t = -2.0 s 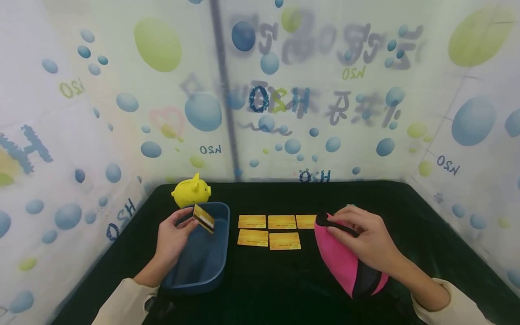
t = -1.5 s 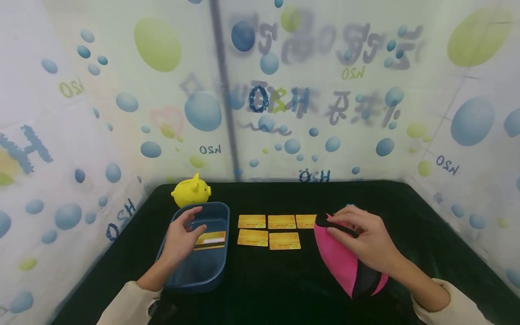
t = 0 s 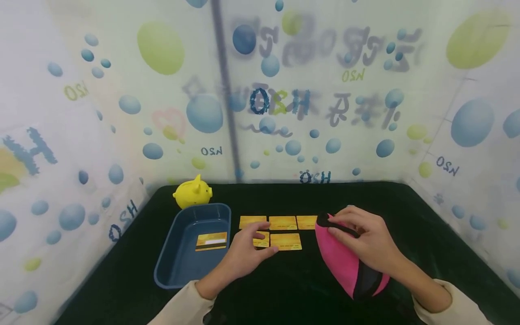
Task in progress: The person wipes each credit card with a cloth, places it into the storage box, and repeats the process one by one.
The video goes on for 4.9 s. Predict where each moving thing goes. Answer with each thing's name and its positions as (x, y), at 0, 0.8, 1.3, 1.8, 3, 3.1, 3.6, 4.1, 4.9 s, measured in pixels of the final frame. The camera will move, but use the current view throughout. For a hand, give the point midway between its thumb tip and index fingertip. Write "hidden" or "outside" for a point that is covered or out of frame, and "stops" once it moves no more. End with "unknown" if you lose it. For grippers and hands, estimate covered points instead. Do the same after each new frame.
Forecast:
gold credit card: (285, 242) (285, 242) (285, 242) (286, 241) (295, 248) (295, 247) (295, 248) (296, 245) (299, 243)
left hand: (270, 236) (281, 241) (284, 244) (281, 248) (283, 253) (283, 253) (283, 253) (286, 241) (289, 240)

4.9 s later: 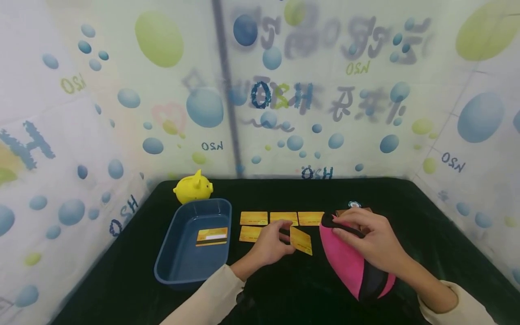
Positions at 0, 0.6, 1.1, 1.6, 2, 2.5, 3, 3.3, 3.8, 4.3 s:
gold credit card: (301, 240) (302, 240) (305, 236) (307, 232) (305, 228) (304, 226) (303, 226) (305, 229) (306, 231) (306, 235)
pink and black cloth: (353, 258) (352, 258) (351, 258) (349, 258) (345, 258) (340, 257) stops
left hand: (290, 236) (294, 236) (297, 230) (299, 226) (300, 224) (301, 224) (301, 226) (303, 228) (305, 231) (305, 234)
right hand: (330, 229) (330, 229) (328, 229) (325, 231) (320, 234) (316, 237) (313, 239) (311, 238) (311, 232) (312, 232)

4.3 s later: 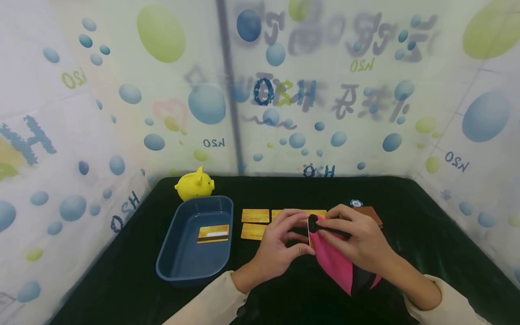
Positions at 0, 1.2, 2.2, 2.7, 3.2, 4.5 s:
gold credit card: (310, 233) (311, 236) (311, 235) (309, 232) (309, 232) (302, 217)
left hand: (308, 232) (305, 239) (301, 240) (298, 236) (296, 234) (285, 223)
right hand: (315, 231) (316, 227) (319, 223) (320, 222) stops

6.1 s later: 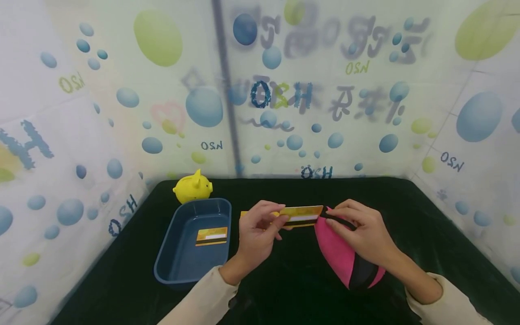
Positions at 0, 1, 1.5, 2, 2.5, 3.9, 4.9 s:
gold credit card: (301, 216) (306, 217) (299, 218) (298, 218) (300, 220) (300, 221) (303, 229)
pink and black cloth: (346, 249) (349, 249) (348, 248) (346, 247) (341, 246) (327, 251) (330, 257)
left hand: (282, 214) (293, 223) (289, 219) (289, 220) (291, 219) (294, 223) (300, 230)
right hand: (322, 221) (325, 219) (326, 218) (326, 219) (322, 221) (313, 237) (309, 238)

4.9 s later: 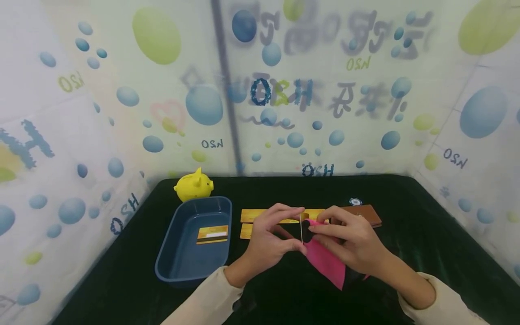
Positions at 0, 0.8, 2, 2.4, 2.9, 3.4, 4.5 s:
gold credit card: (302, 227) (303, 232) (304, 235) (303, 235) (303, 235) (301, 233) (264, 219)
pink and black cloth: (330, 255) (332, 255) (336, 254) (337, 253) (339, 251) (340, 247) (340, 247)
left hand: (300, 228) (302, 234) (300, 240) (298, 242) (295, 241) (289, 239) (252, 221)
right hand: (309, 236) (310, 231) (313, 226) (313, 225) (315, 222) stops

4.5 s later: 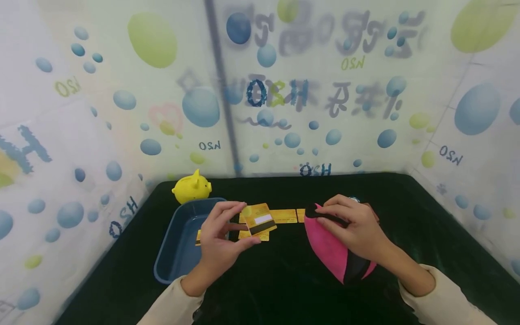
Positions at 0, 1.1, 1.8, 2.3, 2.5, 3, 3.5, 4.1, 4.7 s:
gold credit card: (259, 219) (207, 211) (196, 218) (196, 220) (198, 221) (190, 269) stops
left hand: (248, 221) (197, 206) (190, 210) (189, 212) (191, 214) (192, 216) (219, 219) (243, 221) (261, 225)

